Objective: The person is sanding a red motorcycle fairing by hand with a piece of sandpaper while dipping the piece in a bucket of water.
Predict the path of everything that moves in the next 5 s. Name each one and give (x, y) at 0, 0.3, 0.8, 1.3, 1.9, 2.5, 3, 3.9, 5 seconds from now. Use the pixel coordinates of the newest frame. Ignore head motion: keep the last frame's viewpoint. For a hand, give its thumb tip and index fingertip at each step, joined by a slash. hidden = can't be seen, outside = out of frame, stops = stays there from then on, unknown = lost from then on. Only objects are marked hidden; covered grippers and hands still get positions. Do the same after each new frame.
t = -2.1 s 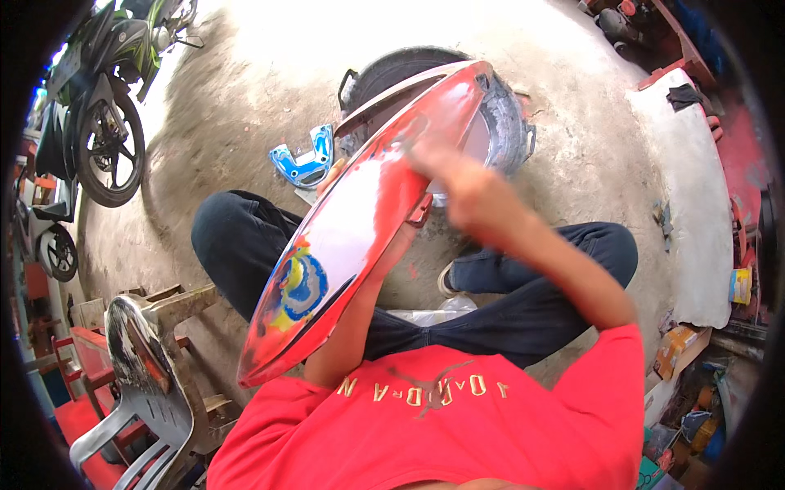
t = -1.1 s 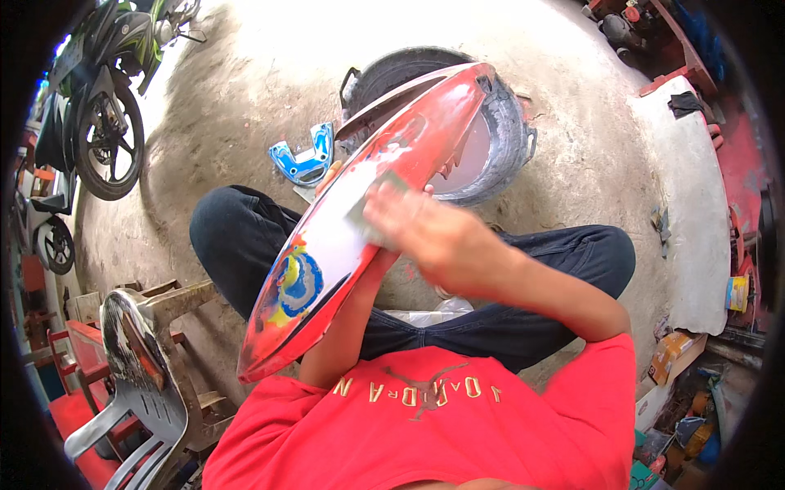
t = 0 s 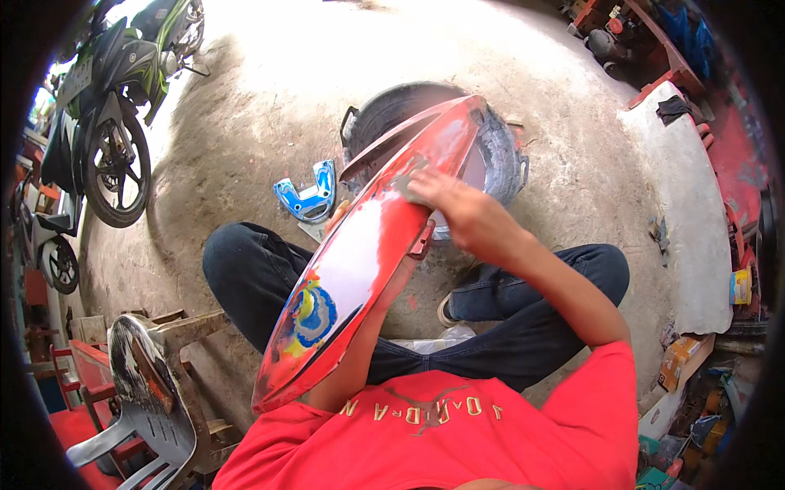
red motorcycle fairing: (368, 241) (371, 240) (351, 250) (361, 248) (355, 246) (357, 241) (367, 248) (363, 250) (370, 249)
grey sandpaper piece: (411, 184) (417, 175) (369, 246) (395, 212) (378, 233) (379, 250) (413, 177) (395, 201) (409, 183)
left hand: (348, 204)/(394, 181) (366, 214)/(393, 194) (330, 228)/(367, 205) (344, 213)/(386, 190) (348, 222)/(383, 203) (338, 216)/(378, 193) (342, 210)/(383, 188) (347, 216)/(388, 191) (349, 211)/(391, 190)
right hand: (449, 208)/(411, 184) (448, 202)/(413, 174) (415, 262)/(369, 249) (436, 243)/(401, 217) (421, 258)/(379, 241) (407, 282)/(376, 260) (448, 207)/(416, 182) (421, 229)/(399, 203) (435, 211)/(411, 181)

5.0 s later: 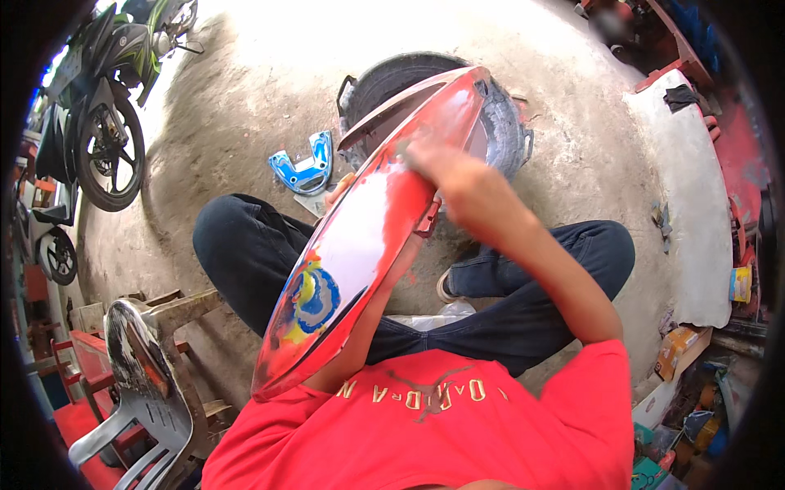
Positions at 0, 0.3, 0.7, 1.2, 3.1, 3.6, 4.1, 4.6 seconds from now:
grey sandpaper piece: (408, 152) (394, 170) (416, 162) (422, 151) (394, 171) (408, 151) (379, 228) (410, 172)
left hand: (345, 182)/(389, 159) (348, 187)/(389, 164) (362, 189)/(389, 167) (353, 190)/(388, 173) (354, 194)/(396, 173) (353, 187)/(389, 165) (344, 195)/(384, 170) (339, 189)/(384, 163)
right hand: (436, 182)/(411, 150) (427, 201)/(397, 174) (442, 197)/(411, 165) (448, 184)/(422, 152) (430, 210)/(400, 179) (445, 191)/(409, 161) (426, 230)/(384, 209) (438, 213)/(407, 185)

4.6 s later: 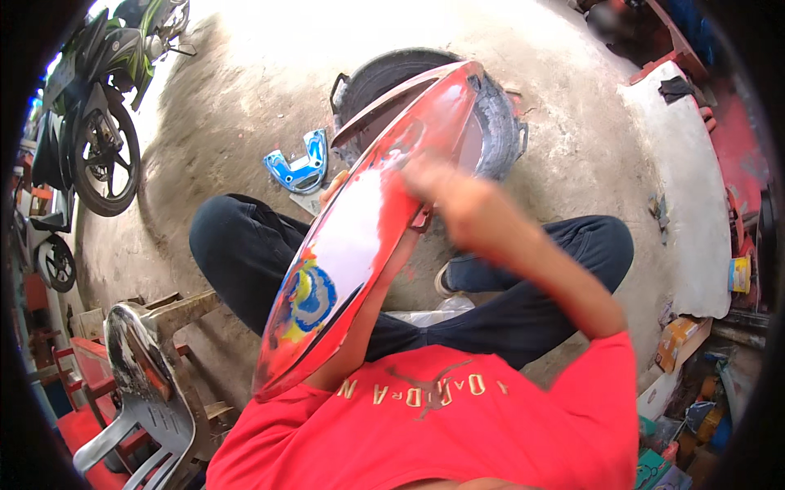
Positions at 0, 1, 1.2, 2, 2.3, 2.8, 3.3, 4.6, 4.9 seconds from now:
grey sandpaper piece: (411, 165) (418, 137) (412, 155) (393, 215) (387, 222) (416, 166) (411, 163) (400, 199) (391, 206)
left hand: (339, 183)/(384, 157) (340, 176)/(394, 151) (345, 176)/(389, 152) (335, 189)/(369, 166) (336, 184)/(376, 158) (340, 176)/(381, 151) (342, 176)/(385, 151) (364, 188)/(393, 164) (364, 193)/(392, 170)
right hand: (440, 207)/(407, 179) (455, 164)/(429, 132) (453, 174)/(427, 155) (430, 228)/(397, 201) (435, 230)/(400, 197) (444, 200)/(416, 167) (443, 194)/(421, 163) (441, 212)/(401, 182) (434, 216)/(398, 186)

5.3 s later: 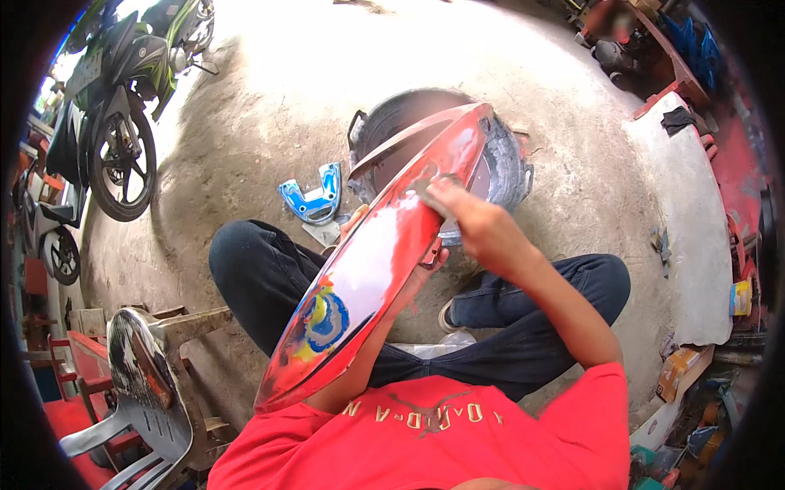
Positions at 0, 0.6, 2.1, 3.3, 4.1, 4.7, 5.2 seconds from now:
grey sandpaper piece: (433, 192) (435, 185) (431, 191) (410, 226) (508, 139) (489, 160) (478, 172)
left hand: (378, 229)/(403, 206) (373, 225)/(399, 205) (359, 217)/(405, 200) (357, 217)/(403, 202) (372, 229)/(404, 211) (375, 236)/(408, 217) (369, 235)/(401, 217)
right hand: (455, 225)/(426, 199) (453, 233)/(421, 210) (449, 235)/(424, 206) (444, 254)/(417, 228) (507, 151)/(497, 140) (438, 202)/(438, 202) (470, 175)/(471, 175)

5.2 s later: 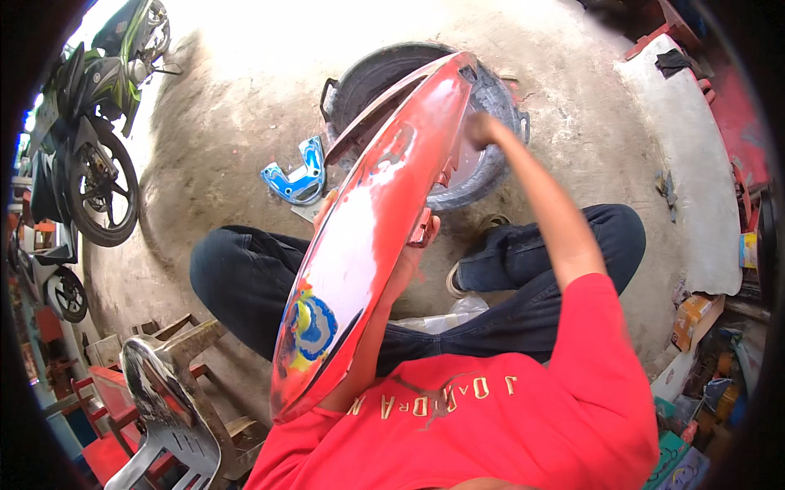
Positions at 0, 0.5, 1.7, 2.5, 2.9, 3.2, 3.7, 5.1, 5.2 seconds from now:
grey sandpaper piece: (472, 126) (392, 214) (380, 241) (420, 152) (399, 183) (409, 170) (387, 197) (401, 167) (381, 240)
left hand: (360, 215)/(392, 190) (336, 202)/(382, 176) (351, 211)/(377, 187) (345, 200)/(388, 174) (350, 207)/(386, 179) (360, 208)/(389, 181) (355, 216)/(382, 189) (347, 201)/(390, 174) (345, 200)/(390, 174)
right hand: (463, 130)/(464, 130) (440, 219)/(395, 210) (414, 245)/(374, 232) (442, 199)/(410, 176) (440, 216)/(402, 199) (444, 197)/(411, 180) (429, 204)/(392, 192) (435, 212)/(398, 190) (419, 244)/(381, 225)

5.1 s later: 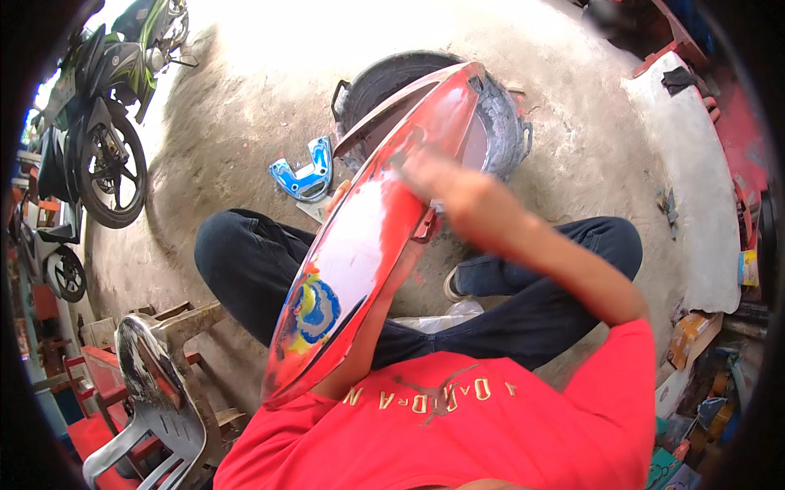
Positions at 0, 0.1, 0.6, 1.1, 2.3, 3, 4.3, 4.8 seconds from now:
grey sandpaper piece: (406, 163) (383, 230) (421, 149) (399, 194) (390, 234) (401, 180) (407, 176) (375, 203)
left hand: (353, 193)/(395, 169) (351, 192)/(396, 170) (359, 198)/(398, 176) (364, 207)/(393, 184) (350, 220)/(373, 202) (366, 205)/(396, 181) (358, 195)/(394, 169) (359, 209)/(388, 186)
right hand: (436, 207)/(402, 184) (419, 237)/(383, 215) (441, 189)/(410, 164) (442, 211)/(406, 191) (422, 235)/(386, 217) (432, 215)/(402, 191) (441, 205)/(408, 181) (414, 219)/(382, 197)

